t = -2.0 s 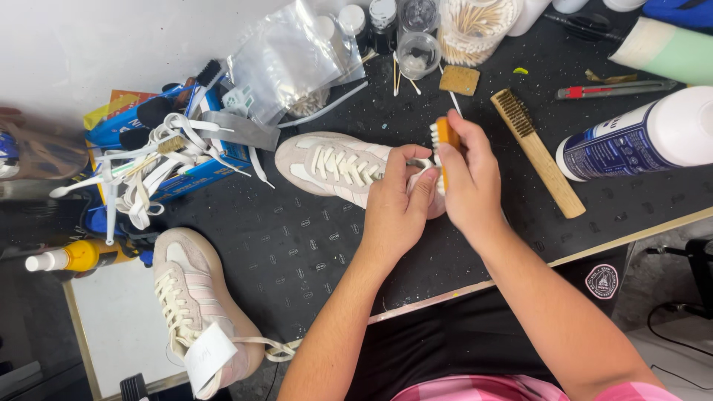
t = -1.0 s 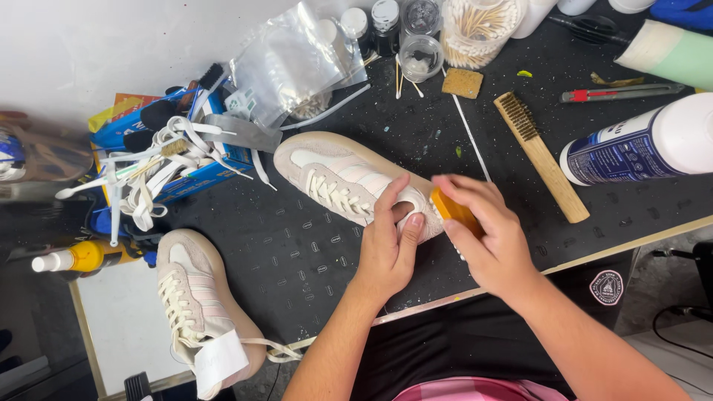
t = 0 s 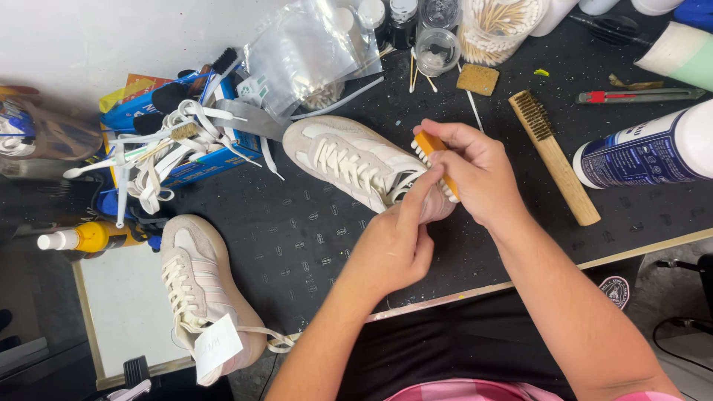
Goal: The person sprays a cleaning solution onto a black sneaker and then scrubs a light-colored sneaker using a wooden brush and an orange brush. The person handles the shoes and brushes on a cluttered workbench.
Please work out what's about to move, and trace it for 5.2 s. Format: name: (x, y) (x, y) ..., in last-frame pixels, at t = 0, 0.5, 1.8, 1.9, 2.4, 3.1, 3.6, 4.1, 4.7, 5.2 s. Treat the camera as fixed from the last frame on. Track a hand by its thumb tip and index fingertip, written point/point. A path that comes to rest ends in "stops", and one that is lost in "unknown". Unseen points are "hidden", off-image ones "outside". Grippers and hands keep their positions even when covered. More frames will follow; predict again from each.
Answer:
white and pink sneaker: (368, 167) (367, 185) (390, 228) (388, 228) (366, 188) (345, 215) (343, 216) (348, 216) (369, 207) (371, 172)
orange brush with white bristles: (436, 165) (453, 143) (430, 215) (435, 215) (454, 178) stops
left hand: (420, 230)/(432, 163) (434, 201)/(414, 202) (407, 151)/(403, 162) (402, 151)/(399, 159) (387, 160)/(378, 170) (383, 188)/(373, 178) (375, 162)/(365, 175) (382, 177)/(375, 177) (387, 242)/(344, 207) (395, 238)/(362, 199)
right hand: (437, 155)/(424, 127) (454, 131)/(449, 101) (431, 208)/(435, 173) (438, 209)/(441, 175) (394, 207)/(418, 135) (396, 175)/(383, 153) (374, 210)/(382, 149) (387, 188)/(392, 151) (375, 251)/(394, 163) (378, 223)/(411, 196)

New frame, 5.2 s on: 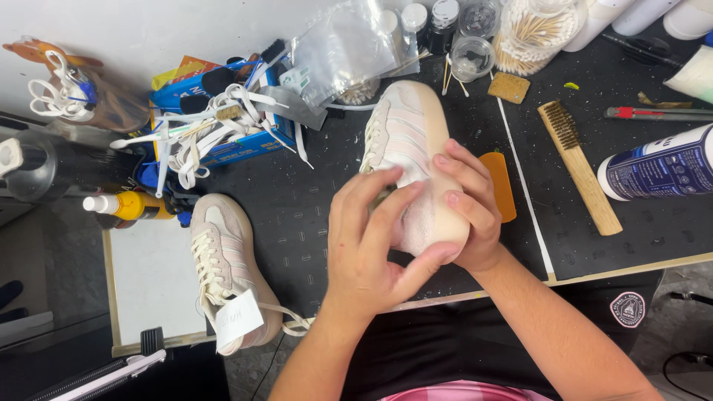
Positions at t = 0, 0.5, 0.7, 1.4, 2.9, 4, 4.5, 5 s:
white and pink sneaker: (414, 167) (413, 167) (416, 165) (413, 168) (364, 184) (367, 191) stops
orange brush with white bristles: (499, 186) (499, 186) (499, 186) (499, 186) (499, 186) (466, 149) (472, 148) (464, 151)
left hand: (433, 232)/(410, 189) (412, 211)/(401, 181) (395, 199)/(392, 176) (372, 203)/(380, 187) (340, 226)/(287, 197) stops
right hand: (410, 220)/(450, 195) (409, 216)/(446, 203) (410, 216)/(448, 199) (398, 218)/(441, 199) (435, 166)/(447, 151) (481, 153)/(470, 138) (480, 162)/(470, 142) (477, 161)/(463, 146)

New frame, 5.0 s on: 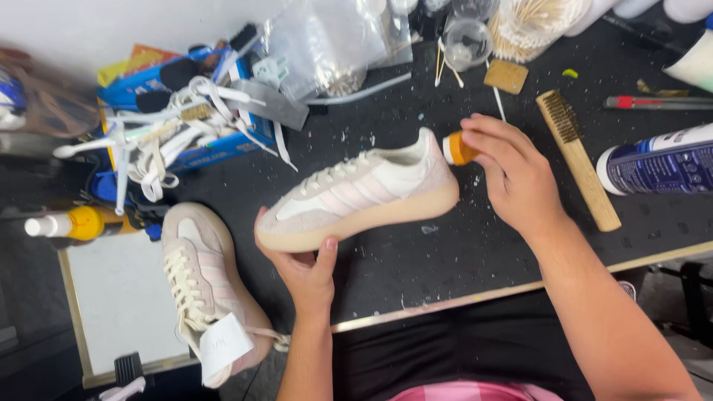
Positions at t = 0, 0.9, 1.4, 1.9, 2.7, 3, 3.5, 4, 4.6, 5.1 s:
white and pink sneaker: (360, 194) (356, 194) (358, 193) (357, 192) (356, 218) (359, 219) (365, 208) (372, 207) (371, 203) (370, 210)
orange brush with white bristles: (460, 148) (502, 145) stops
left hand: (333, 237)/(265, 207) (332, 238)/(264, 208) (332, 236)/(264, 207) (331, 237)/(264, 207) (298, 266)/(266, 218) (298, 260)/(278, 228) (276, 232)/(278, 221) (273, 230)/(281, 218) (283, 226)/(281, 217) (269, 232)/(281, 217)
right hand: (476, 160)/(463, 145) (421, 220)/(443, 155) (419, 230)/(421, 187) (418, 218)/(430, 166) (440, 190)/(417, 151) (465, 166)/(425, 162) (384, 279)/(450, 203) (428, 233)/(439, 222) (450, 202)/(458, 198) (458, 203)/(471, 181)

